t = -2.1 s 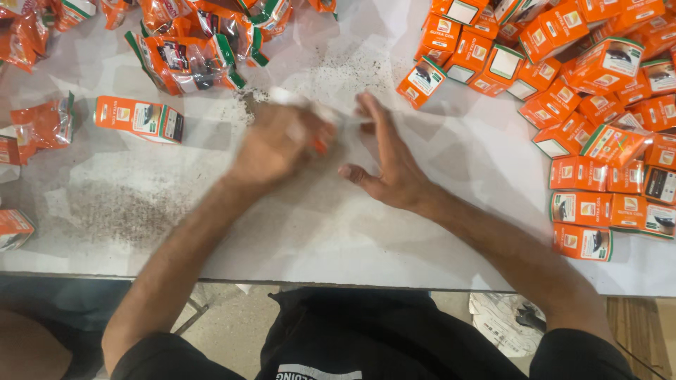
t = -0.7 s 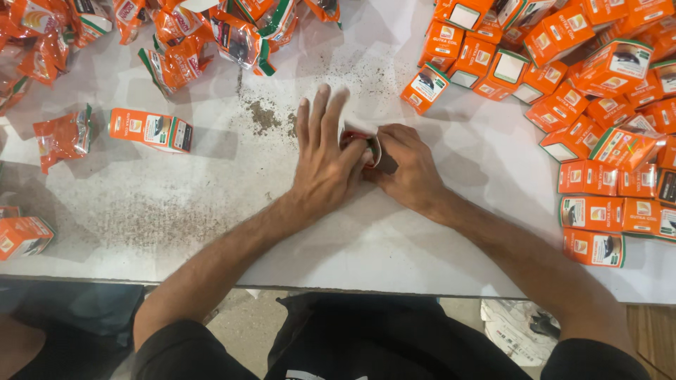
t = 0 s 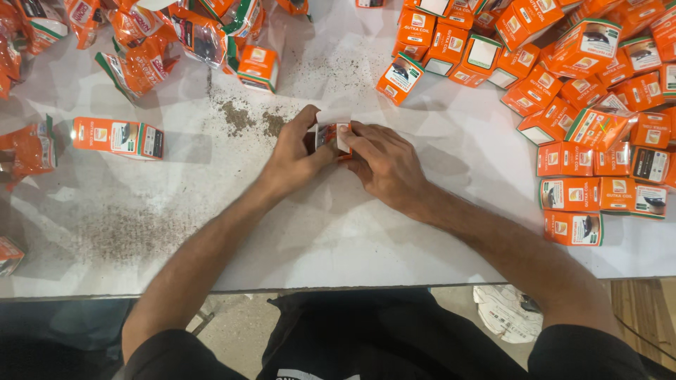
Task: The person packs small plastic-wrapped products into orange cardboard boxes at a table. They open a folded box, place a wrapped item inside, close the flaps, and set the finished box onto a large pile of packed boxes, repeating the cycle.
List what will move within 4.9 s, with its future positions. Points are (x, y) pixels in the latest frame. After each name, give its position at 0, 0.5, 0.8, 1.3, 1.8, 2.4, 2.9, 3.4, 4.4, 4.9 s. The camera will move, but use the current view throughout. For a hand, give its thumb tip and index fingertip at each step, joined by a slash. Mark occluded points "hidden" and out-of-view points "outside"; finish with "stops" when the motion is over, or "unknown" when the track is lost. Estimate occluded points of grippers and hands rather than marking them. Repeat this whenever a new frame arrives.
orange cardboard box: (334, 137) (337, 142) (339, 142) (355, 119) (459, 28) stops
orange cardboard box: (258, 68) (258, 68) (258, 68) (258, 68) (355, 114) (333, 144) (336, 144) (332, 152) (323, 143) (325, 136)
orange plastic-wrapped packet: (204, 40) (204, 40) (204, 40) (204, 40) (204, 40) (277, 129) (337, 144) (339, 149) (324, 139) (327, 137)
left hand: (329, 144)/(329, 130) (332, 141)/(338, 125) (337, 164)/(336, 144) (298, 142)/(290, 117) (277, 121)/(278, 79) (286, 140)/(281, 120) (339, 170)/(335, 141) (337, 141)/(332, 134) (324, 141)/(316, 120) (316, 150)/(306, 113)
right hand: (345, 164)/(345, 134) (343, 165)/(349, 138) (348, 162)/(360, 133) (363, 126)/(374, 87) (338, 145)/(349, 105) (334, 172)/(344, 130) (345, 166)/(347, 126) (341, 167)/(346, 124) (331, 175)/(340, 123) (340, 165)/(339, 125)

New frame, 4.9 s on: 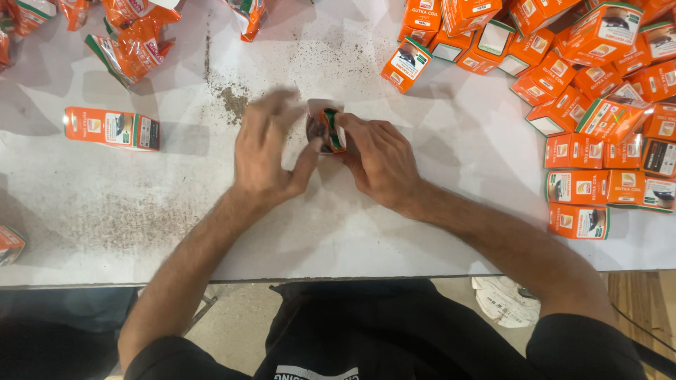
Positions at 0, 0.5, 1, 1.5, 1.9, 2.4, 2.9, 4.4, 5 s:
orange plastic-wrapped packet: (327, 129) (331, 136) (328, 136) (324, 126) (315, 122) (318, 123) hidden hidden hidden
left hand: (316, 140)/(306, 102) (337, 146)/(332, 125) (337, 148)/(324, 132) (332, 123)/(305, 102) (328, 119)/(312, 114) (317, 117)/(318, 116) (327, 155)/(323, 123) (314, 154)/(322, 138) (297, 148)/(306, 138)
right hand: (341, 156)/(341, 115) (343, 153)/(341, 115) (345, 153)/(338, 114) (343, 152)/(339, 111) (336, 156)/(334, 105) (339, 145)/(329, 108) (342, 146)/(346, 120) (329, 149)/(332, 105) (329, 150)/(334, 132)

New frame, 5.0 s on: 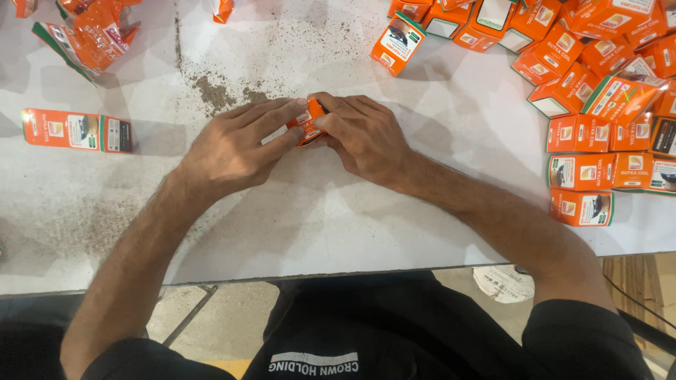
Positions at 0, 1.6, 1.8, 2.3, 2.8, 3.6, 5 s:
orange cardboard box: hidden (325, 111) (323, 123) (322, 125) (316, 125) (314, 121) (458, 9)
orange plastic-wrapped packet: (222, 9) outside (268, 24) (326, 139) (317, 124) hidden hidden
left hand: (283, 142)/(293, 131) (240, 5)/outside (251, 63)/(268, 23) (313, 143)/(319, 129) (315, 121)/(292, 94) (314, 122)/(318, 108) unknown
right hand: (318, 142)/(321, 124) (317, 138)/(328, 66) (328, 152)/(323, 93) (334, 150)/(332, 107) (331, 150)/(331, 101) (333, 141)/(330, 123) (335, 116)/(350, 56)

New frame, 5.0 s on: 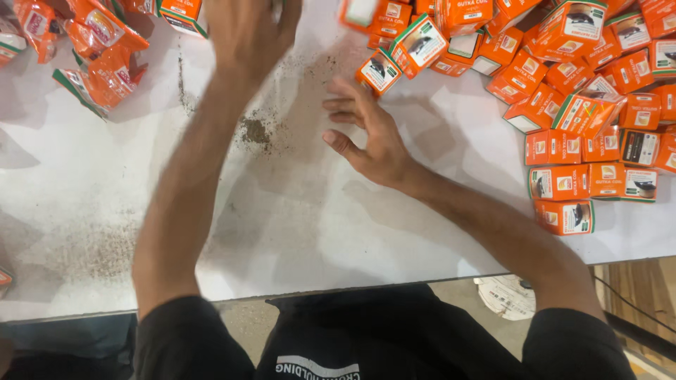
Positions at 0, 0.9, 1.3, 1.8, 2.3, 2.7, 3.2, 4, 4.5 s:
orange cardboard box: hidden (313, 138) (306, 140) (304, 134) (305, 137) (311, 140) (293, 105) hidden hidden
orange cardboard box: hidden hidden hidden hidden hidden hidden hidden outside (336, 118)
orange plastic-wrapped packet: hidden (279, 128) (303, 136) (305, 134) hidden hidden hidden hidden hidden
orange plastic-wrapped packet: (101, 84) (101, 84) (101, 84) (101, 84) (101, 84) (101, 84) (101, 84) (101, 84) (110, 69)
right hand: (325, 139)/(337, 84) (318, 165)/(318, 122) (322, 167)/(319, 124) (319, 164)/(321, 119) (319, 159)/(318, 140) (328, 160)/(333, 132) (321, 158)/(329, 131) (354, 104)/(386, 45) (326, 145)/(338, 92)

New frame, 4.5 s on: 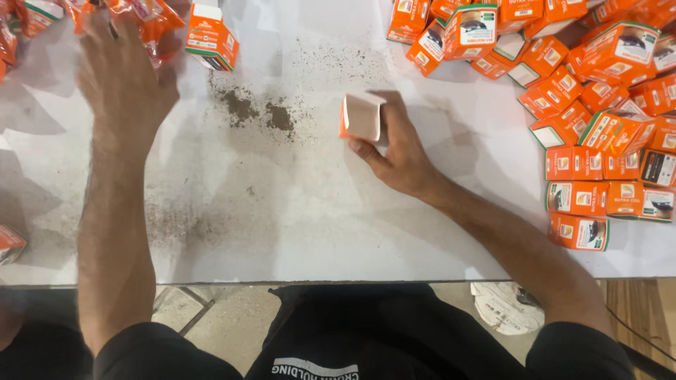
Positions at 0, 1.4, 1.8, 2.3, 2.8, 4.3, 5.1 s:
orange cardboard box: (360, 117) (330, 138) (332, 136) (335, 140) (340, 138) (375, 48) (375, 48)
orange cardboard box: (212, 40) (212, 40) (212, 40) (212, 40) (212, 40) (330, 129) (331, 129)
orange plastic-wrapped packet: (143, 47) (330, 137) (329, 130) hidden hidden hidden hidden
orange plastic-wrapped packet: (145, 15) (145, 15) (145, 15) (145, 15) (145, 15) (277, 93) (327, 127)
left hand: (164, 71)/(123, 15) (328, 130)/(334, 126) (334, 147)/(338, 126) (326, 133)/(334, 119) (342, 157)/(339, 143) (268, 106)/(266, 93) (319, 125)/(303, 95)
right hand: (347, 142)/(365, 91) (337, 167)/(347, 126) (339, 166)/(343, 130) (338, 161)/(353, 136) (348, 160)/(365, 130) (330, 157)/(340, 120) (336, 155)/(344, 110)

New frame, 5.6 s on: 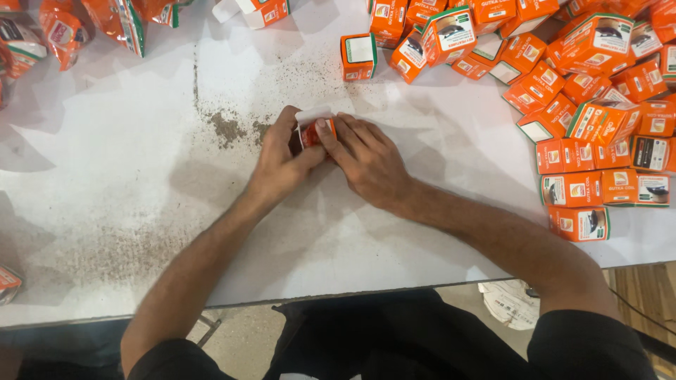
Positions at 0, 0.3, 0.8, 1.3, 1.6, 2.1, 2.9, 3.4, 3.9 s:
orange cardboard box: (316, 133) (319, 137) (323, 141) (322, 146) (332, 65) (422, 72) (433, 74) stops
orange cardboard box: hidden (192, 212) (192, 212) (192, 212) (192, 212) (215, 211) (240, 208) (368, 180) (350, 130)
left hand: (313, 142)/(312, 128) (314, 132)/(314, 129) (328, 154)/(322, 137) (321, 175)/(318, 156) (221, 187)/(186, 170) (203, 197)/(184, 191) (221, 198)/(212, 189) (339, 161)/(351, 141) (173, 34)/(179, 16)
right hand: (342, 155)/(323, 122) (329, 158)/(326, 130) (340, 156)/(343, 132) (326, 158)/(313, 119) (325, 91)/(335, 43) (415, 91)/(422, 45) (535, 178)/(645, 145) (369, 220)/(390, 142) (360, 157)/(364, 115)

